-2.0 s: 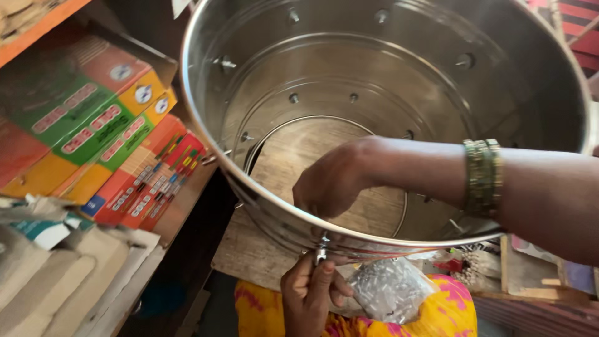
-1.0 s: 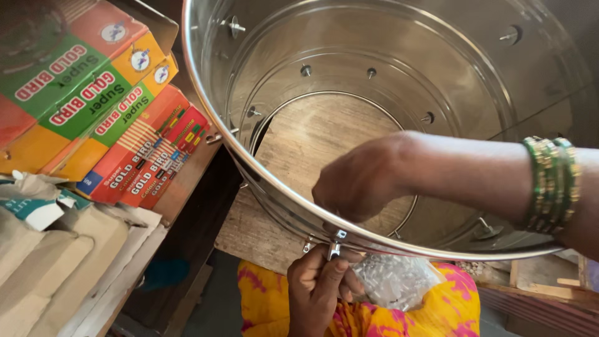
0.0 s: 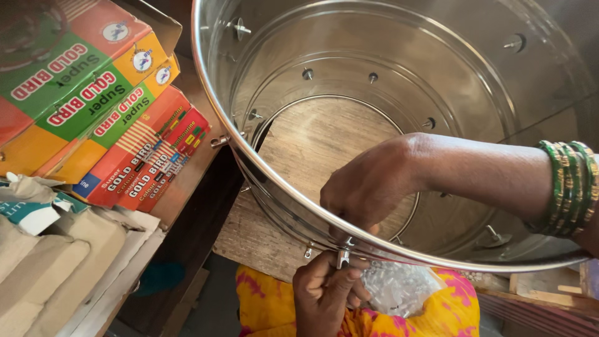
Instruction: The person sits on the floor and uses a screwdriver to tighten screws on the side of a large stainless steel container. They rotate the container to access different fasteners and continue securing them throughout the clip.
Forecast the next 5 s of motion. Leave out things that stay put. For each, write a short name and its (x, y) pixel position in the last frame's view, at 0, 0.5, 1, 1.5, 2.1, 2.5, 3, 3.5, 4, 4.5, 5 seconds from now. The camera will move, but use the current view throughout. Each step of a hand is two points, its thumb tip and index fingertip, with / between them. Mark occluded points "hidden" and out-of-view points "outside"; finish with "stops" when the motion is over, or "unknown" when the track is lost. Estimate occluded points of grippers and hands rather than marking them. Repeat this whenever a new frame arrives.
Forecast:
large stainless steel drum shell: (384, 112) (384, 112) (384, 112) (384, 112) (384, 112) (384, 112) (384, 112) (384, 112) (384, 112) (384, 112) (358, 113)
small chrome lug bolt: (343, 256) (345, 257) (345, 259) (349, 252) (347, 264) (331, 281) (331, 281) (331, 281) (331, 281) (331, 281) hidden
left hand: (357, 265)/(362, 268) (357, 268)/(361, 268) (358, 268)/(362, 269) (350, 261)/(354, 266) (337, 266)/(343, 268) (307, 336)/(302, 326) outside/(287, 336) outside outside outside outside/(379, 294)
right hand: (357, 246)/(361, 239) (356, 255)/(359, 245) (351, 254)/(361, 240) (370, 241)/(379, 230) (336, 185)/(331, 181) unknown

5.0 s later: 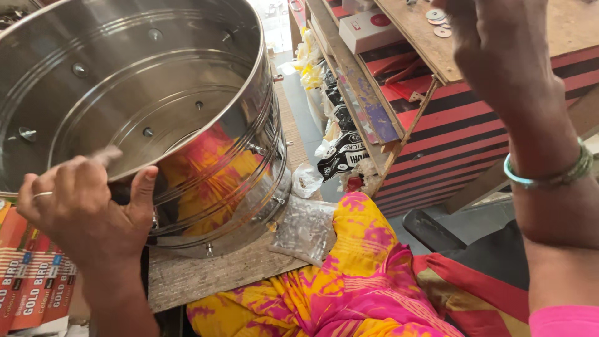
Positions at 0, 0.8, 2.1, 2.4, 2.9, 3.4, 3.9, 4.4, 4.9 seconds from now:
large stainless steel drum shell: (145, 126) (137, 123) (135, 133) (134, 142) (135, 142) (133, 141) (139, 139) stops
red-handled screwdriver: (416, 43) (313, 111) (317, 135) (343, 110) (255, 131) (213, 111) (303, 133) (277, 197) (273, 210)
small chrome lug bolt: (257, 150) (257, 150) (257, 150) (257, 150) (257, 155) (260, 154) (284, 163) (279, 153) (278, 145)
left hand: (143, 184)/(103, 178) (134, 183)/(118, 193) (146, 167)/(130, 181) (145, 166)/(127, 180) (147, 166)/(129, 180) (147, 168)/(128, 182) (147, 173)/(129, 184) (144, 168)/(120, 183) (143, 165)/(118, 179)
right hand: (446, 10)/(444, 4) (316, 116)/(321, 77) (329, 129)/(339, 96) (366, 98)/(383, 64) (269, 128)/(277, 90) (222, 100)/(203, 69) (313, 118)/(311, 115) (276, 221)/(278, 204) (270, 254)/(278, 227)

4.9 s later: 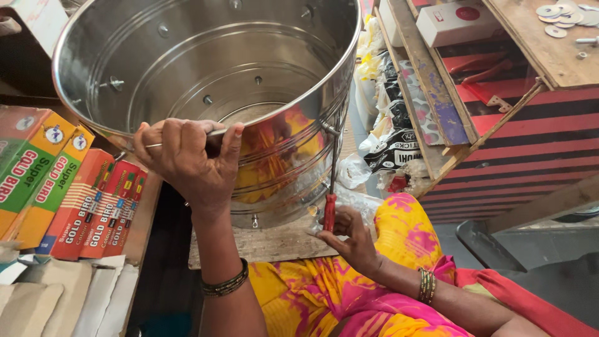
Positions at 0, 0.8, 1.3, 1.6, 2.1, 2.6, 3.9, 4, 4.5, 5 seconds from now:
red-handled screwdriver: (331, 192) (291, 151) (377, 108) (345, 164) (331, 187) (308, 194) (348, 136) (344, 144) (327, 166) (315, 162)
left hand: (243, 124)/(211, 135) (243, 124)/(217, 135) (242, 131)/(213, 139) (236, 130)/(210, 138) (238, 127)/(211, 136) (236, 125)/(210, 136) (235, 132)/(209, 141) (234, 132)/(209, 141) (237, 127)/(211, 136) (239, 126)/(215, 135)
right hand: (321, 235)/(333, 209) (279, 166)/(293, 139) (408, 80)/(400, 85) (357, 164)/(351, 171) (325, 230)/(336, 197) (296, 239)/(288, 230) (363, 126)/(359, 124) (358, 142)/(351, 138) (317, 196)/(331, 165) (298, 205)/(297, 180)

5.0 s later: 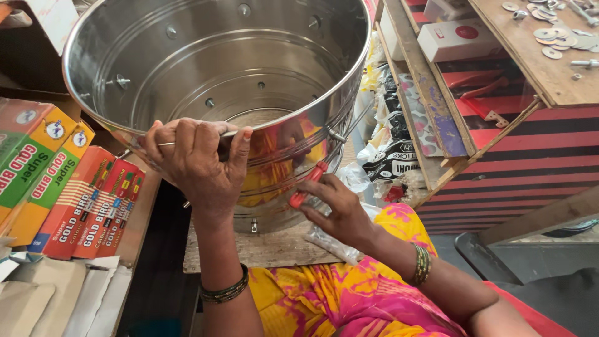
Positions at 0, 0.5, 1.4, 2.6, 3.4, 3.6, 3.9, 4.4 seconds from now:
large stainless steel drum shell: (220, 103) (224, 101) (224, 94) (225, 97) (224, 95) (227, 96) (233, 96) (228, 86)
red-handled screwdriver: (323, 166) (338, 107) (360, 113) (351, 137) (332, 165) (327, 170) (331, 166) (331, 158)
left hand: (252, 126)/(226, 134) (255, 128)/(227, 133) (251, 129)/(224, 136) (248, 127)/(224, 135) (248, 126)/(225, 135) (249, 125)/(225, 135) (221, 144)/(181, 139) (192, 162)/(140, 147)
right hand: (304, 208)/(304, 183) (329, 118)/(342, 86) (374, 92)/(376, 79) (353, 142)/(360, 127) (334, 167)/(328, 172) (331, 170)/(321, 175) (320, 176)/(318, 174) (322, 169)/(321, 167)

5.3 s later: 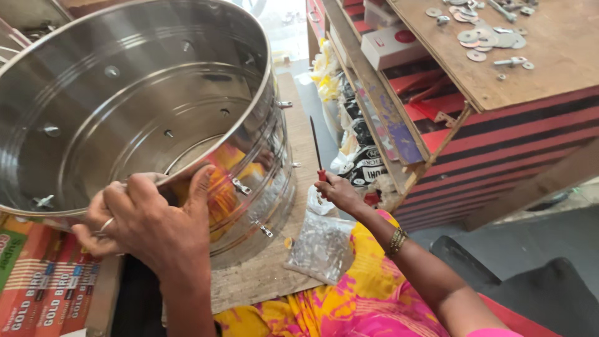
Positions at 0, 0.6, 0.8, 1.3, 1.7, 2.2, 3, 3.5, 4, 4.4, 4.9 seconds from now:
large stainless steel drum shell: (150, 136) (129, 161) (132, 177) (117, 191) (115, 190) (111, 190) (128, 185) stops
red-handled screwdriver: (320, 168) (368, 153) (361, 155) (286, 156) (267, 155) (274, 153) (227, 223) (244, 194) (254, 207) (240, 205) (238, 199)
small chrome lug bolt: (241, 187) (241, 187) (241, 187) (241, 187) (242, 189) (261, 181) (254, 181) (253, 184) (252, 186) (254, 178) (248, 181)
left hand: (206, 177)/(161, 199) (146, 215)/(86, 221) (153, 212)/(96, 215) (152, 210)/(95, 212) (158, 208)/(101, 210) (158, 208)/(101, 210) (213, 258)/(191, 238) (239, 191)/(230, 178) (257, 246)/(249, 230) (218, 233)/(209, 218) (235, 233)/(227, 218)
right hand: (317, 183)/(319, 183) (371, 169)/(368, 155) (377, 164)/(377, 142) (314, 154)/(294, 141) (291, 145)/(274, 137) (281, 151)/(279, 137) (233, 215)/(218, 237) (247, 174)/(239, 157) (266, 214)/(259, 214) (243, 219)/(243, 205) (234, 191)/(227, 161)

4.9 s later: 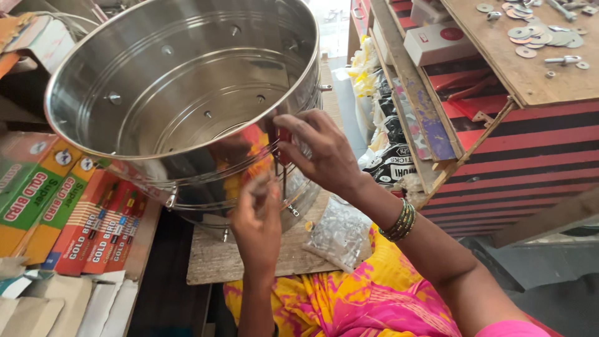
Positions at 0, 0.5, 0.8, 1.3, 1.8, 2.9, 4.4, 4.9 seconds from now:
large stainless steel drum shell: (195, 117) (195, 117) (195, 117) (195, 117) (195, 117) (195, 117) (195, 117) (191, 106)
red-handled screwdriver: (285, 154) (287, 160) (289, 162) (287, 156) (291, 166) (279, 154) (281, 146) (283, 148)
small chrome lug bolt: (285, 154) (281, 157) (284, 158) (287, 158) (291, 158) (290, 170) hidden hidden
left hand: (277, 189)/(270, 175) (307, 195)/(301, 185) (308, 182)/(307, 173) (304, 182)/(301, 175) (286, 194)/(284, 189) (283, 139)/(269, 131) (123, 131)/(98, 124) (144, 166)/(99, 162)
right hand: (281, 147)/(279, 118) (319, 167)/(318, 159) (319, 187)/(307, 170) (294, 162)/(274, 155) (310, 147)/(293, 139) (295, 175)/(299, 172) (273, 158)/(288, 143) (272, 159)/(288, 144)

